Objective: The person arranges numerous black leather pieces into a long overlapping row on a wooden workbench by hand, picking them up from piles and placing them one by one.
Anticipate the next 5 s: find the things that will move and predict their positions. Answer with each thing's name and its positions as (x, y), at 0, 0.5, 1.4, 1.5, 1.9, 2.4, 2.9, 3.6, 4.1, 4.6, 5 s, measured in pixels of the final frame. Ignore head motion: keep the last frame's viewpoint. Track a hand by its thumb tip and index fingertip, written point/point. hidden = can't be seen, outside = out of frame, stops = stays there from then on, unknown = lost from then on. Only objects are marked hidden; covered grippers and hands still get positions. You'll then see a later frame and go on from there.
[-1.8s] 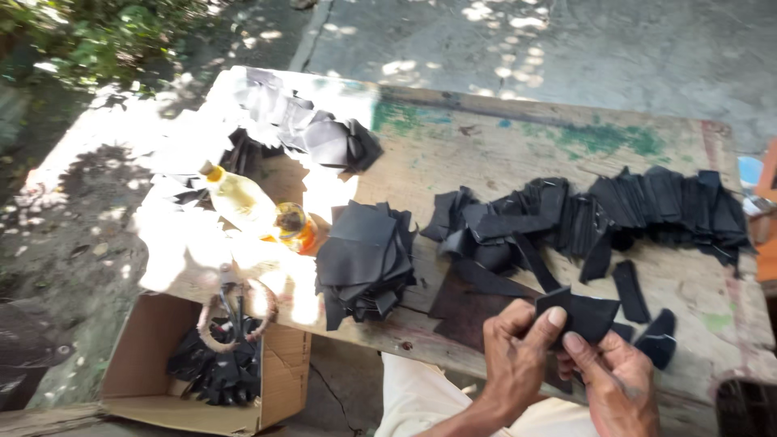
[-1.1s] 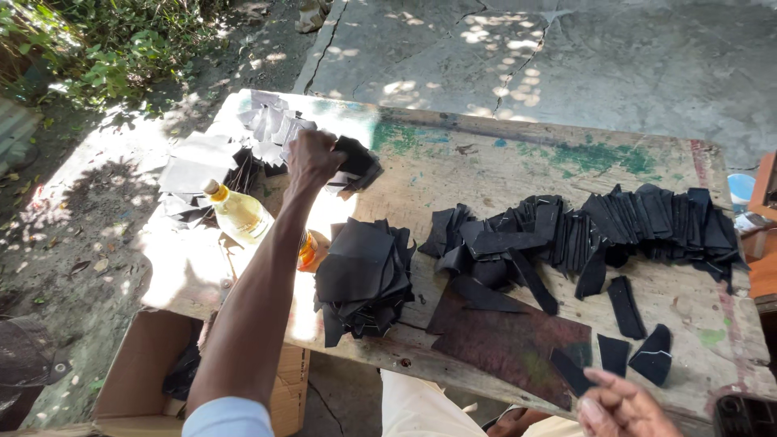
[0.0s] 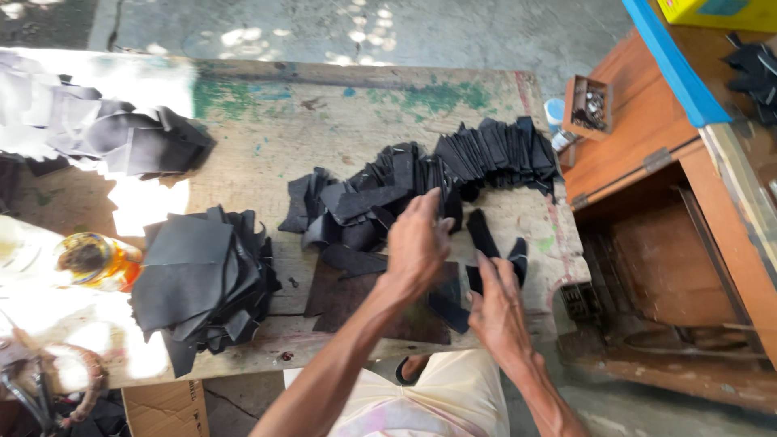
narrow tapered black leather strip: (453, 209) (453, 240) (459, 238) (459, 238) (459, 238) (541, 226) (503, 271) (483, 284) (398, 230) (402, 231) (406, 232)
angular black leather piece with white edge: (368, 202) (368, 202) (369, 158) (378, 164) (354, 200) (392, 255) (455, 269) (431, 280) (352, 310) (337, 303) (339, 298)
small four-sided black leather scrap: (475, 278) (476, 281) (497, 293) (493, 297) (474, 296) stops
left hand: (446, 217)/(436, 192) (450, 239)/(442, 226) (358, 178)/(362, 158) (362, 179)/(367, 164) (358, 210)/(359, 192) (379, 271)/(394, 251) (454, 293)/(460, 260) (431, 307)/(436, 277) (355, 336)/(353, 307) (342, 328)/(340, 301) (343, 324)/(342, 297)
right hand: (475, 295)/(481, 252) (470, 298)/(479, 261) (480, 289)/(483, 265) (472, 298)/(477, 273) (456, 256)/(466, 231) (546, 249)/(548, 240) (516, 283)/(514, 249) (485, 291)/(486, 250) (410, 248)/(410, 210) (364, 242)/(379, 210) (367, 237)/(386, 209)

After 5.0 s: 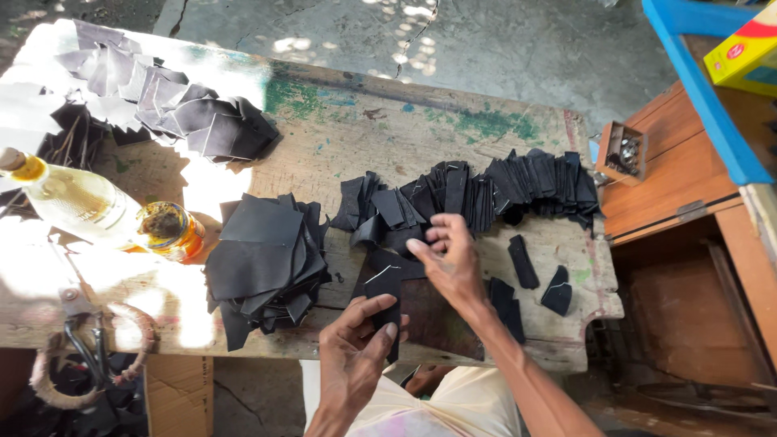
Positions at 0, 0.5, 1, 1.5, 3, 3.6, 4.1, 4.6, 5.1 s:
angular black leather piece with white edge: (384, 303) (411, 302) (465, 297) (485, 283) (505, 279) (504, 277) (504, 273) stops
notched black leather piece: (410, 242) (482, 292) (510, 305) (510, 314) (539, 284) stops
left hand: (392, 327)/(393, 301) (420, 323)/(422, 300) (476, 314)/(474, 295) (489, 287)/(486, 286) (502, 314)/(509, 261) (501, 314)/(509, 260) (507, 321)/(509, 255) (514, 323)/(509, 253) (509, 321)/(503, 252)
right hand: (414, 248)/(434, 224) (492, 303)/(499, 270) (505, 330)/(505, 311) (511, 336)/(499, 317) (522, 323)/(530, 273) (521, 322)/(530, 270) (526, 321)/(537, 267) stops

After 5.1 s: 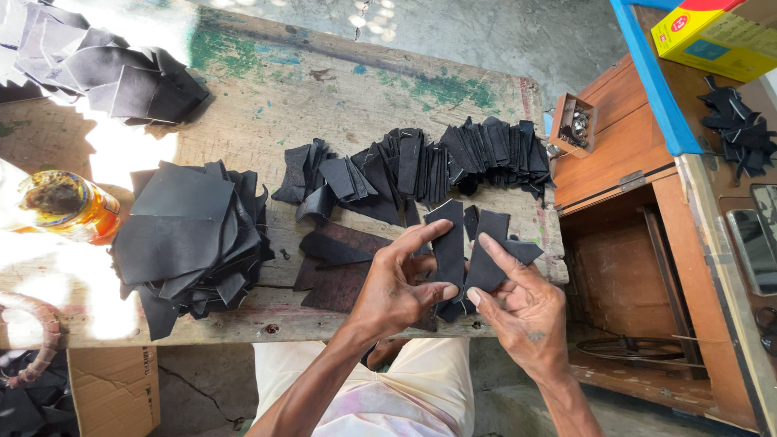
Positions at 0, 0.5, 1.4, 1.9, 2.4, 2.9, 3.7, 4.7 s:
angular black leather piece with white edge: (449, 244) (445, 248) (444, 251) (442, 253) (443, 256) (444, 260) (450, 271) (457, 287)
notched black leather piece: (490, 252) (487, 257) (481, 260) (482, 261) (481, 263) (480, 269) (484, 282) (493, 298)
left hand: (456, 295)/(452, 224) (449, 287)/(443, 227) (448, 288)/(440, 230) (446, 283)/(439, 234) (446, 286)/(442, 235) (450, 292)/(442, 240) (454, 296)/(457, 257) (468, 314)/(469, 265)
right hand: (475, 295)/(486, 240) (467, 298)/(480, 243) (461, 300)/(475, 249) (464, 295)/(474, 249) (464, 300)/(474, 252) (464, 304)/(477, 256) (471, 309)/(480, 269) (485, 316)/(486, 280)

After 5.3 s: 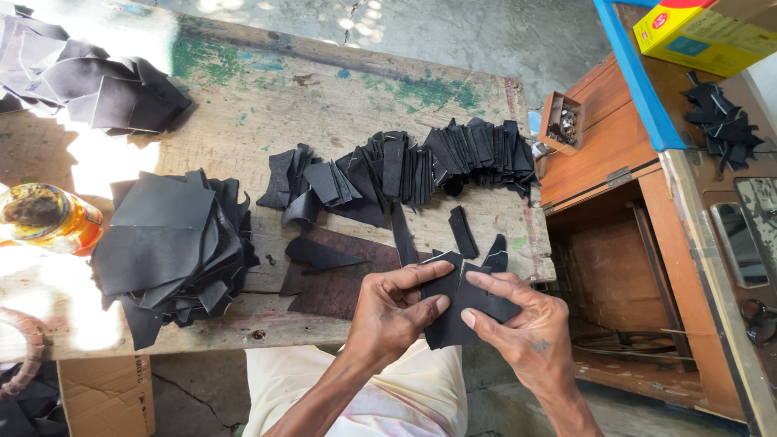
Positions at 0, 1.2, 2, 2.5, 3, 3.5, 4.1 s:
angular black leather piece with white edge: (439, 289) (426, 292) (419, 307) (417, 313) (417, 302) (414, 309) (406, 291)
notched black leather piece: (477, 300) (452, 308) (449, 317) (447, 319) (447, 309) (443, 315) (440, 296)
left hand: (447, 303)/(450, 269) (436, 294)/(434, 262) (432, 286)/(426, 270) (431, 293)/(421, 285) (424, 284)/(423, 269) (424, 291)/(423, 275) (418, 283)/(413, 274)
right hand: (468, 315)/(472, 279) (451, 300)/(454, 274) (450, 293)/(449, 278) (445, 294)/(453, 273) (444, 294)/(450, 257) (436, 298)/(448, 258) (426, 297)/(423, 290)

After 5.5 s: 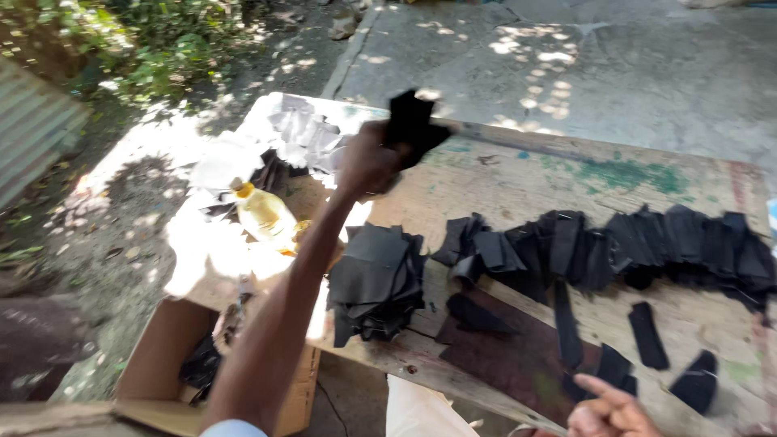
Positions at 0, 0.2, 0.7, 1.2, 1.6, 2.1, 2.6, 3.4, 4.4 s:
angular black leather piece with white edge: (401, 124) (363, 150) (374, 166) stops
notched black leather piece: (422, 131) (375, 165) (388, 179) stops
triangular black leather piece: (527, 282) (527, 282) (527, 282) (536, 270) (555, 275) (545, 312) (429, 345) (469, 319) (494, 327)
long rounded black leather piece: (477, 316) (477, 316) (477, 316) (477, 316) (477, 316) (477, 316) (463, 296) (548, 325) (544, 333)
left hand: (408, 156)/(393, 146) (360, 158)/(354, 142) (482, 181)/(490, 175) (516, 232)/(514, 235) (529, 263)/(529, 265) (495, 347)/(516, 356) (441, 361)/(441, 348) (483, 347)/(483, 321) (506, 358)/(506, 332)
right hand: (586, 415)/(587, 392) (583, 421)/(582, 401) (630, 372)/(631, 354) (656, 396)/(660, 378) (550, 308)/(569, 287) (576, 338)/(577, 323) (482, 316)/(479, 290) (541, 354)/(549, 339) (538, 358)/(543, 342)

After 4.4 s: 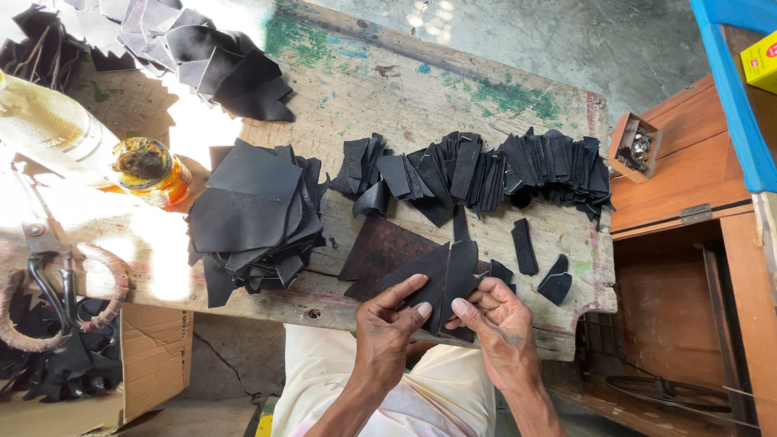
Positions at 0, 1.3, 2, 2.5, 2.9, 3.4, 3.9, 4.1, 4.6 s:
triangular black leather piece: (420, 279) (473, 262) (481, 256) (480, 256) (479, 255) (472, 255) (468, 256) (464, 257) (461, 262)
long rounded black leather piece: (461, 277) (504, 265) (519, 251) (517, 252) (517, 252) (514, 254) (512, 257) stops
left hand: (427, 307)/(423, 279) (474, 298)/(473, 261) (482, 298)/(483, 242) (481, 302)/(482, 245) (482, 303)/(480, 246) (479, 298)/(474, 243) (478, 301)/(466, 247) (476, 300)/(463, 248) (473, 298)/(467, 256)
right hand: (458, 303)/(460, 286) (498, 299)/(510, 253) (506, 297)/(523, 237) (507, 298)/(522, 237) (507, 298)/(521, 238) (501, 301)/(517, 240) (498, 302)/(516, 242) (496, 302)/(516, 245) (496, 305)/(509, 251)

